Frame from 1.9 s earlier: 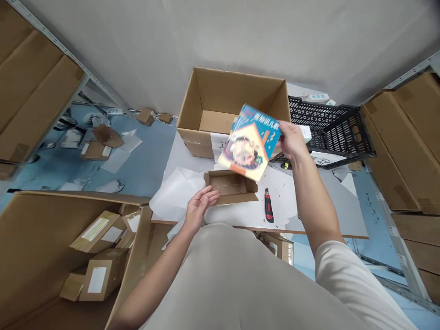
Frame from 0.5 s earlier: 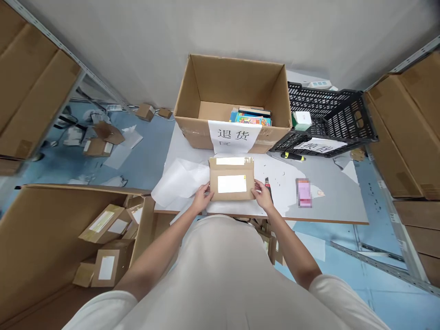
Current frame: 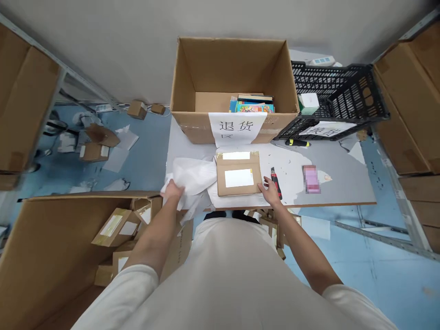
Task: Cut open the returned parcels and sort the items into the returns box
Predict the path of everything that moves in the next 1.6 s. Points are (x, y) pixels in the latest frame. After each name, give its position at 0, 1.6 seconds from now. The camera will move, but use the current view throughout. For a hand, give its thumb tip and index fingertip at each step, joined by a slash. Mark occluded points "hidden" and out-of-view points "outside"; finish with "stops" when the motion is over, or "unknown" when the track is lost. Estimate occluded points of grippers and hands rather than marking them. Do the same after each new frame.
opened small cardboard box: (239, 173) (322, 312)
white wrapping sheet: (192, 179) (312, 243)
left hand: (184, 186)/(173, 181) (325, 275)/(313, 279)
right hand: (259, 185)/(264, 178) outside

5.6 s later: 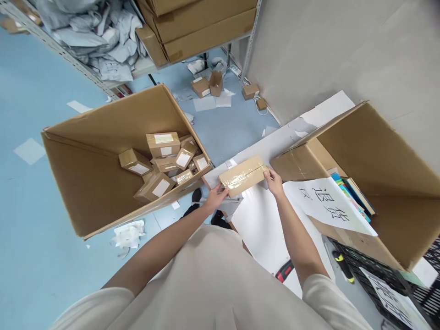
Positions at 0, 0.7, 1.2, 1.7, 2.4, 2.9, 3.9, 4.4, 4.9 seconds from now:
cardboard parcel with white label: (184, 157) (184, 157) (181, 154) (169, 154) (250, 197) (268, 208) (262, 198) (265, 193) (265, 193)
left hand: (229, 188)/(226, 182) (194, 180)/(201, 178) (175, 163)/(176, 162) (165, 165)/(162, 165) (209, 242)/(198, 212) (256, 239)/(254, 223) (245, 221)/(240, 205) (176, 190)/(179, 185) (137, 191)/(141, 197)
right hand: (265, 172)/(264, 167) (225, 138)/(230, 127) (188, 157)/(189, 147) (174, 149)/(173, 142) (307, 206)/(299, 186) (296, 208)/(290, 201) (285, 200)/(290, 189) (203, 160)/(202, 148) (149, 168)/(152, 166)

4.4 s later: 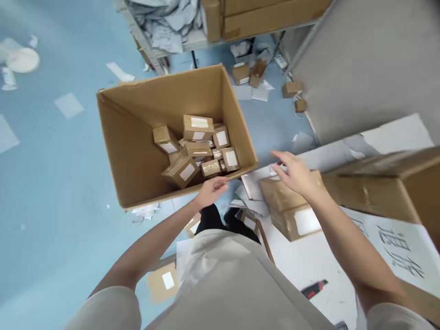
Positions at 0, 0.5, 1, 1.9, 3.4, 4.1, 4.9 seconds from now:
long taped cardboard parcel with labels: (181, 171) (177, 170) (175, 169) (287, 221) (313, 264) (309, 262) (312, 266)
left hand: (228, 189)/(227, 182) (167, 171)/(168, 176) unknown
right hand: (273, 168)/(271, 154) (182, 150)/(184, 149) (184, 158)/(187, 158) (317, 286)/(327, 278) (316, 307)/(317, 297) (335, 310)/(322, 290) (329, 316)/(319, 305)

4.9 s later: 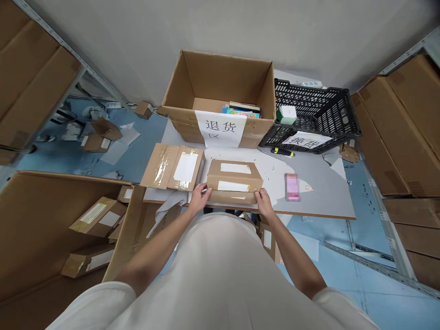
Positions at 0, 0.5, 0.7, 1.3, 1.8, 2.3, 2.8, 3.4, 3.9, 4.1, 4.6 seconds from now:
red and black utility knife: (255, 193) (255, 193) (255, 193) (255, 193) (255, 193) (255, 193) (255, 193) (257, 182) (229, 170) (224, 171) (224, 173)
left hand: (211, 189)/(211, 186) (206, 179)/(210, 180) (209, 191)/(209, 184) (211, 183)/(211, 183) (208, 176)/(211, 179) (214, 194)/(213, 189) (211, 175)/(211, 181) (220, 188)/(215, 176) (223, 191)/(228, 183) stops
right hand: (255, 192)/(253, 193) (259, 181)/(253, 181) (256, 192)/(255, 184) (254, 188)/(252, 188) (254, 179)/(251, 183) (249, 200)/(249, 189) (254, 180)/(250, 185) (255, 192)/(259, 186) (241, 176)/(232, 166) (232, 177)/(219, 171) (234, 178)/(220, 173)

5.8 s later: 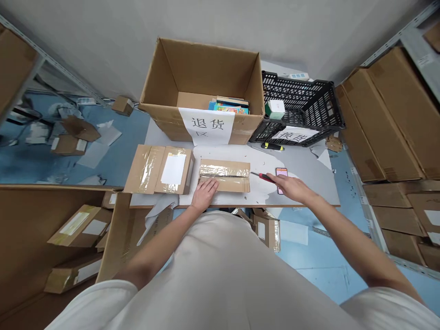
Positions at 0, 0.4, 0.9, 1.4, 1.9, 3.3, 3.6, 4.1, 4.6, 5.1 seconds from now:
red and black utility knife: (267, 178) (263, 182) (264, 184) (265, 193) (270, 197) (251, 189) (257, 169) (260, 182) (251, 177) (251, 193)
left hand: (216, 191)/(220, 184) (224, 191)/(221, 162) (223, 191)/(220, 164) (224, 192)/(220, 164) (220, 175)/(215, 158) (217, 159)/(212, 150) (208, 182)/(200, 176) (222, 191)/(222, 160) (225, 191)/(221, 162) (226, 190)/(220, 162)
right hand: (278, 184)/(266, 174) (262, 185)/(262, 177) (265, 190)/(262, 181) (265, 201)/(261, 191) (266, 200)/(265, 199) (251, 189)/(250, 188) (257, 172)/(256, 170) (259, 195)/(262, 180) (257, 192)/(256, 176) (259, 208)/(258, 192)

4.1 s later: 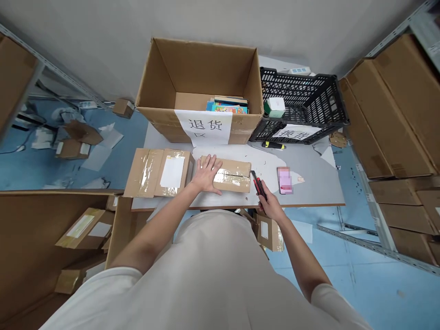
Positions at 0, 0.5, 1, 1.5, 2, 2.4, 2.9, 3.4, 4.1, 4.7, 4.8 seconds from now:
long taped cardboard parcel with labels: (224, 175) (225, 176) (225, 176) (225, 176) (226, 176) (226, 179) (225, 175) (225, 184) stops
red and black utility knife: (258, 186) (254, 180) (256, 197) (261, 181) (259, 180) (257, 179) (255, 184) (259, 180) (218, 182) (236, 181) (261, 182)
left hand: (221, 193)/(221, 162) (225, 193)/(220, 164) (226, 192)/(219, 163) (224, 196)/(219, 174) (212, 193)/(199, 181) (204, 183)/(203, 180) (208, 193)/(204, 182) (206, 190)/(201, 182) (218, 199)/(222, 193) stops
right hand: (259, 197)/(262, 181) (258, 193)/(256, 177) (260, 210)/(258, 193) (263, 191)/(265, 181) unknown

